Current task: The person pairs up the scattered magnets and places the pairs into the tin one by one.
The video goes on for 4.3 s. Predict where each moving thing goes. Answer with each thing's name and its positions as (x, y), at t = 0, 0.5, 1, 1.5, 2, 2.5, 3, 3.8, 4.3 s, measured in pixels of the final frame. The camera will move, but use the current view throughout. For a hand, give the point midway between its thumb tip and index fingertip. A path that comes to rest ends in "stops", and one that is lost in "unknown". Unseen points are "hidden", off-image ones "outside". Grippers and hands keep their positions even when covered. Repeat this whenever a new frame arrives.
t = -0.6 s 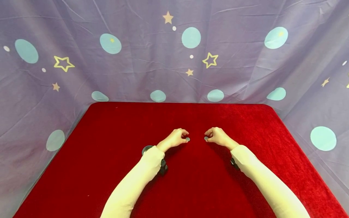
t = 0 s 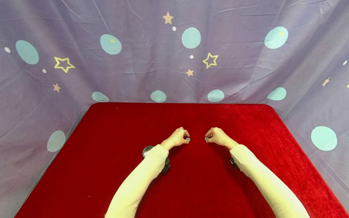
small round gray magnet: (207, 139) (206, 139) (203, 139) (200, 140) (199, 141) (197, 141) (197, 141) (195, 142) (194, 142)
left hand: (185, 140) (185, 140) (187, 140) (188, 140) (189, 141) (190, 142) (190, 142) (183, 143) (171, 148)
right hand: (202, 139) (202, 139) (199, 140) (196, 141) (194, 142) (193, 142) (193, 142) (190, 141) (189, 142)

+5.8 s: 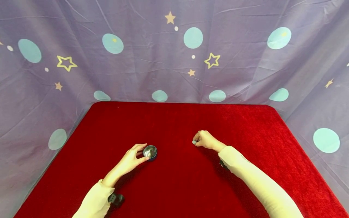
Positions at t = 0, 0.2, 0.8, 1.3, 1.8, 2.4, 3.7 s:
small round gray magnet: (194, 142) (194, 142) (193, 141) (185, 143) (177, 143) (168, 146) (151, 149)
small round gray magnet: (195, 143) (195, 142) (193, 142) (186, 143) (178, 144) (168, 146) (152, 150)
right hand: (191, 143) (191, 143) (189, 143) (181, 144) (173, 145) (164, 147) (147, 151)

